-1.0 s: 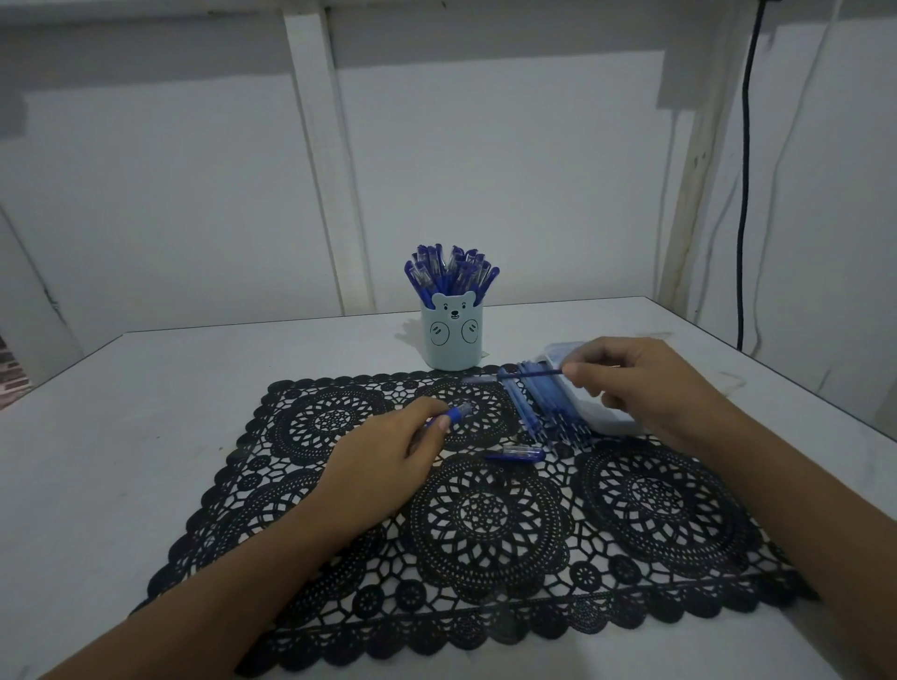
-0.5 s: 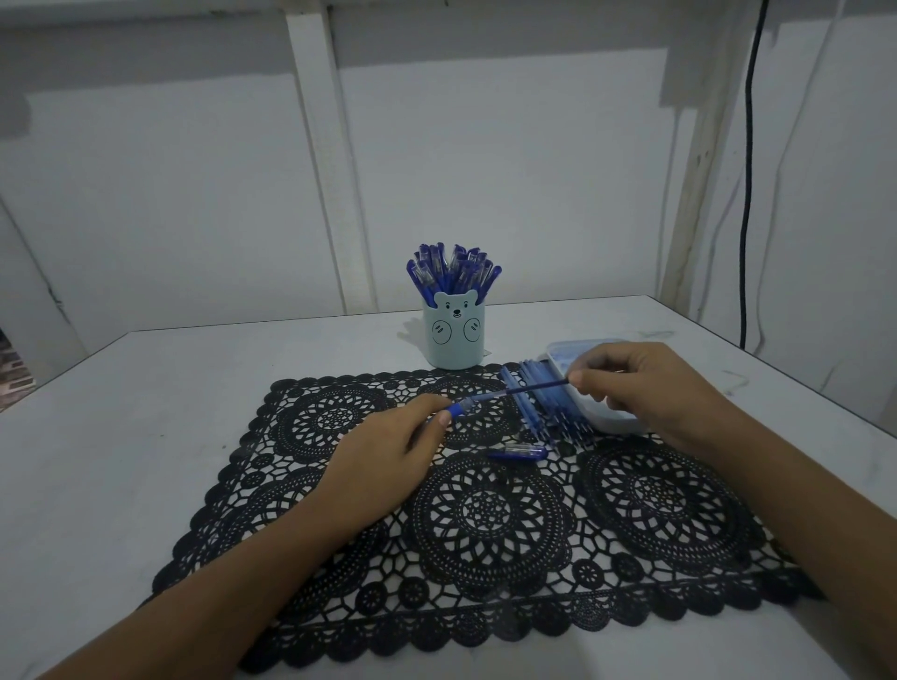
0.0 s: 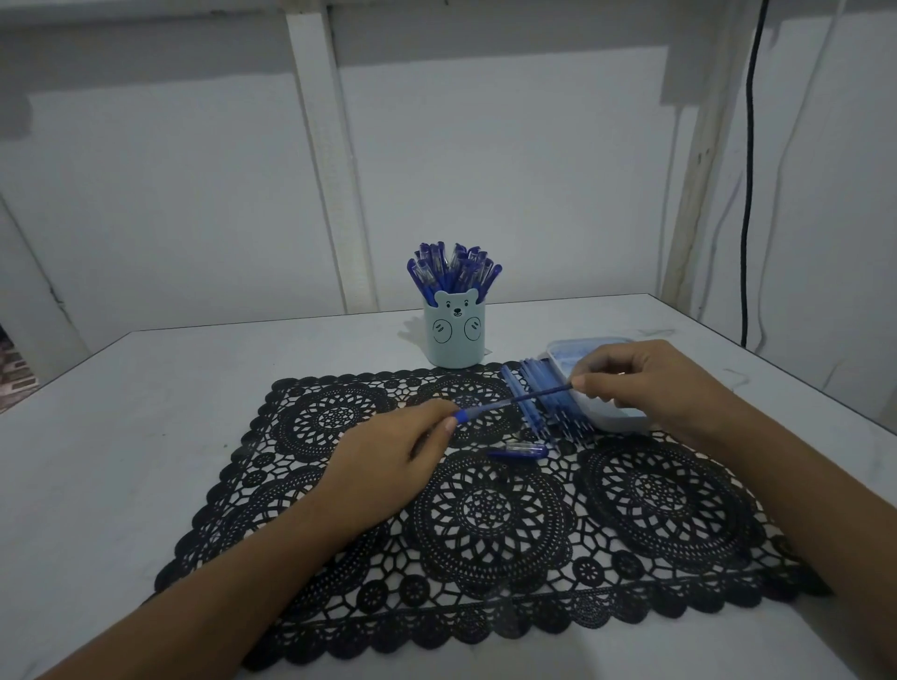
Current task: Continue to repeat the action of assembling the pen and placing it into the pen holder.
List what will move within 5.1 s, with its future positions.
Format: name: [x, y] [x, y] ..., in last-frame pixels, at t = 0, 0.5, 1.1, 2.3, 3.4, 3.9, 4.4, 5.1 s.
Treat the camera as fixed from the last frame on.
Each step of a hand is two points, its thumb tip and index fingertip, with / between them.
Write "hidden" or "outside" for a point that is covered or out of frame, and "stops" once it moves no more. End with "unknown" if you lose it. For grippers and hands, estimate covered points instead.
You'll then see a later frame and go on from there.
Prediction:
pen barrel with blue grip: [448, 421] [462, 431] [442, 405] [461, 426] [475, 443] [479, 441] [459, 419] [465, 435]
blue ink refill: [524, 398] [515, 414] hidden hidden hidden hidden hidden hidden
blue and clear pen cap: [517, 451] [517, 451] [517, 451] [517, 451] [517, 451] [517, 451] [517, 451] [515, 424]
small silver pen tip cone: hidden hidden hidden [509, 408] hidden [504, 438] [497, 407] hidden
left hand: [456, 418]/[468, 413] [465, 431]/[479, 420] [443, 405]/[457, 398] [464, 427]/[478, 417] [475, 440]/[492, 427] [475, 442]/[485, 424] [464, 424]/[470, 403] [474, 442]/[478, 424]
right hand: [567, 381]/[568, 385] [537, 397]/[523, 401] [484, 452]/[479, 437] [511, 400]/[502, 394] [490, 428]/[498, 439] [499, 405]/[537, 459] [502, 444]/[495, 428] [494, 431]/[483, 421]

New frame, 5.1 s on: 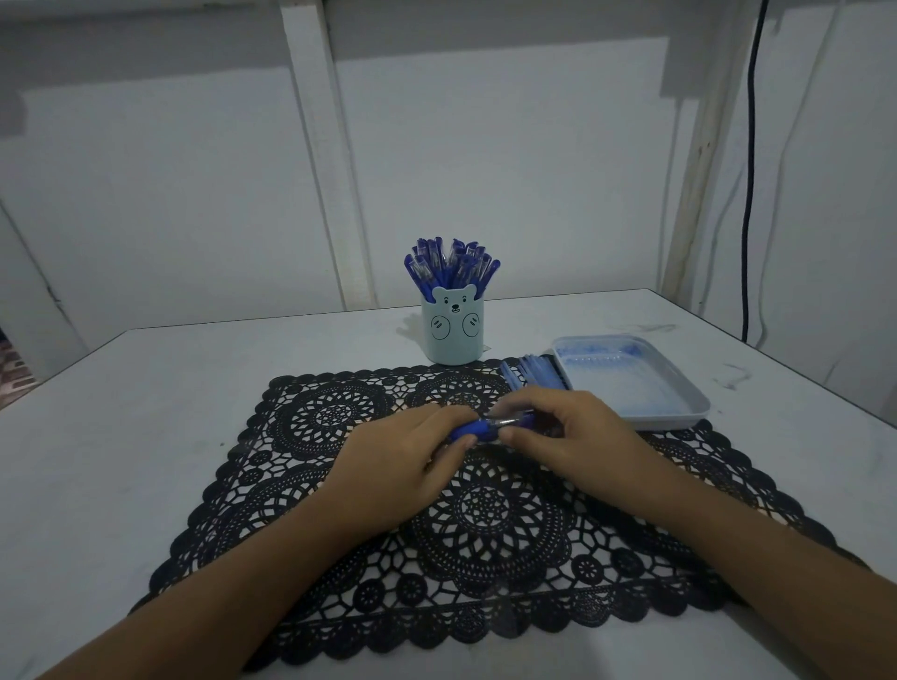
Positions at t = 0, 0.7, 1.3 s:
pen barrel with blue grip: [462, 432] [455, 425] [400, 236]
blue and clear pen cap: [513, 421] [508, 414] [383, 174]
left hand: [472, 438]/[476, 421] [482, 428]/[494, 414] [399, 208]/[390, 204]
right hand: [492, 428]/[481, 417] [490, 423]/[485, 397] [494, 435]/[485, 400]

